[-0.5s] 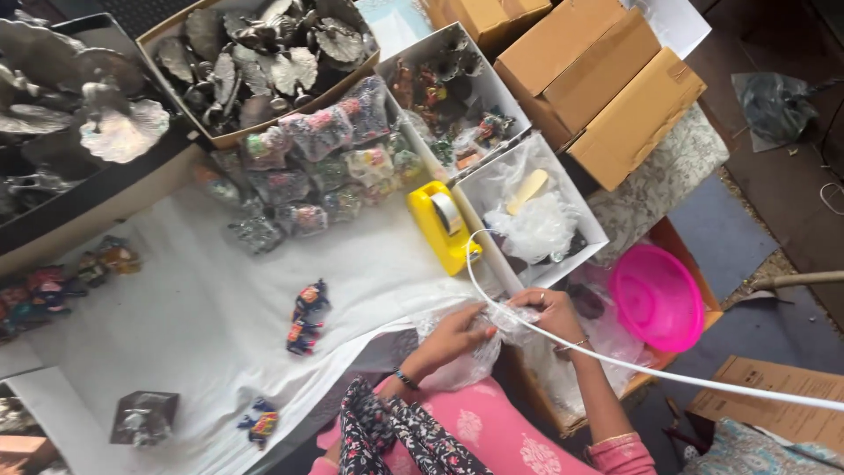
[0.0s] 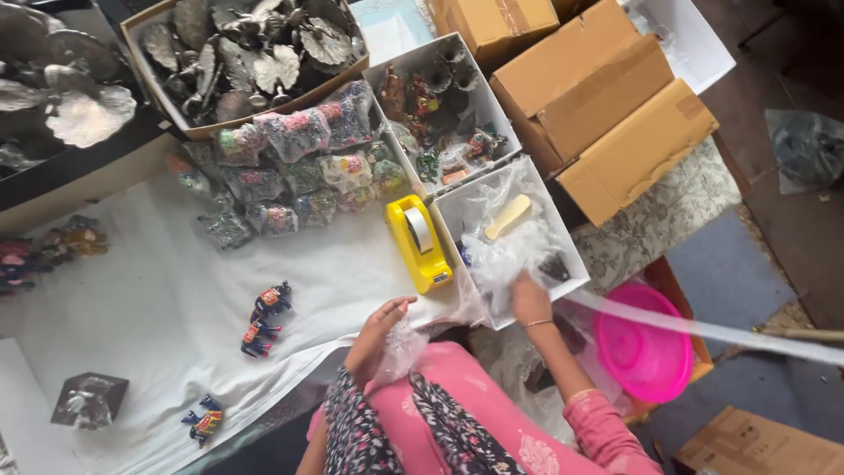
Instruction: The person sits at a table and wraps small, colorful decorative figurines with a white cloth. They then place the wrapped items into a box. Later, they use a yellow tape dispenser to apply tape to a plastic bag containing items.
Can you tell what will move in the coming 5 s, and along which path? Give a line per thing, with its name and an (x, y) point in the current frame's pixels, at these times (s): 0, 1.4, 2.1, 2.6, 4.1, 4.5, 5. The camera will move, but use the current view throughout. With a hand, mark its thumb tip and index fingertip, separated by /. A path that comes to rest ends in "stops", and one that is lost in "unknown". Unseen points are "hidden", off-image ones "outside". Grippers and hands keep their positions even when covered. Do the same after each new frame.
clear bubble wrap sheet: (400, 352) (459, 290) (415, 323) (332, 377) (206, 353) (199, 375) (211, 327)
small crumpled plastic wrap piece: hidden hidden hidden (512, 234) (267, 279) (472, 171) (482, 199)
left hand: (406, 309)/(418, 302) (505, 298)/(503, 300) (426, 303)/(441, 296) (328, 340)/(331, 327) (162, 334)/(177, 321) (153, 374)/(170, 361) (164, 316)/(195, 297)
right hand: (519, 288)/(522, 287) (512, 355)/(527, 354) (456, 301)/(454, 291) (492, 259)/(501, 258) (288, 276)/(293, 270) (473, 195)/(475, 193) (470, 197)/(485, 194)

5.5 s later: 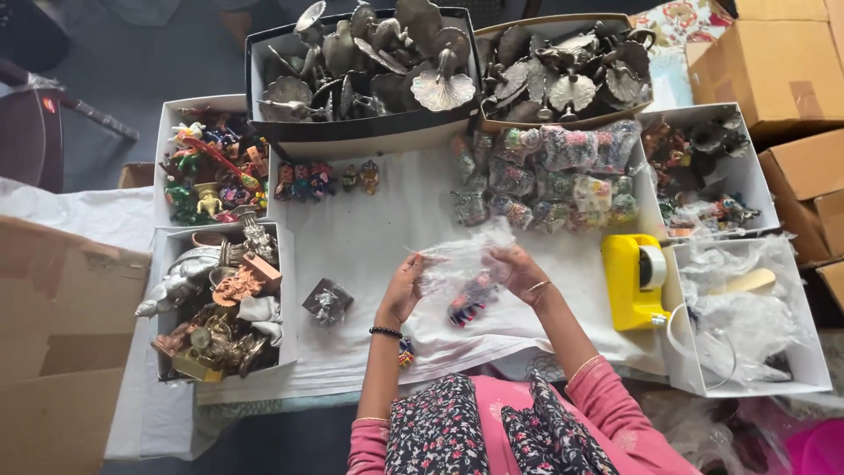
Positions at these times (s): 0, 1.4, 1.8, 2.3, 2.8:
clear bubble wrap sheet: (462, 260) (437, 259) (418, 250) (380, 271) (391, 261)
left hand: (420, 257)/(430, 256) (408, 260)/(402, 261) (361, 272)/(358, 279) (421, 285)/(423, 281) (417, 294)/(411, 284)
right hand: (497, 245)/(492, 240) (460, 253)/(474, 239) (508, 217)/(500, 222) (426, 275)/(424, 280) (439, 268)/(444, 266)

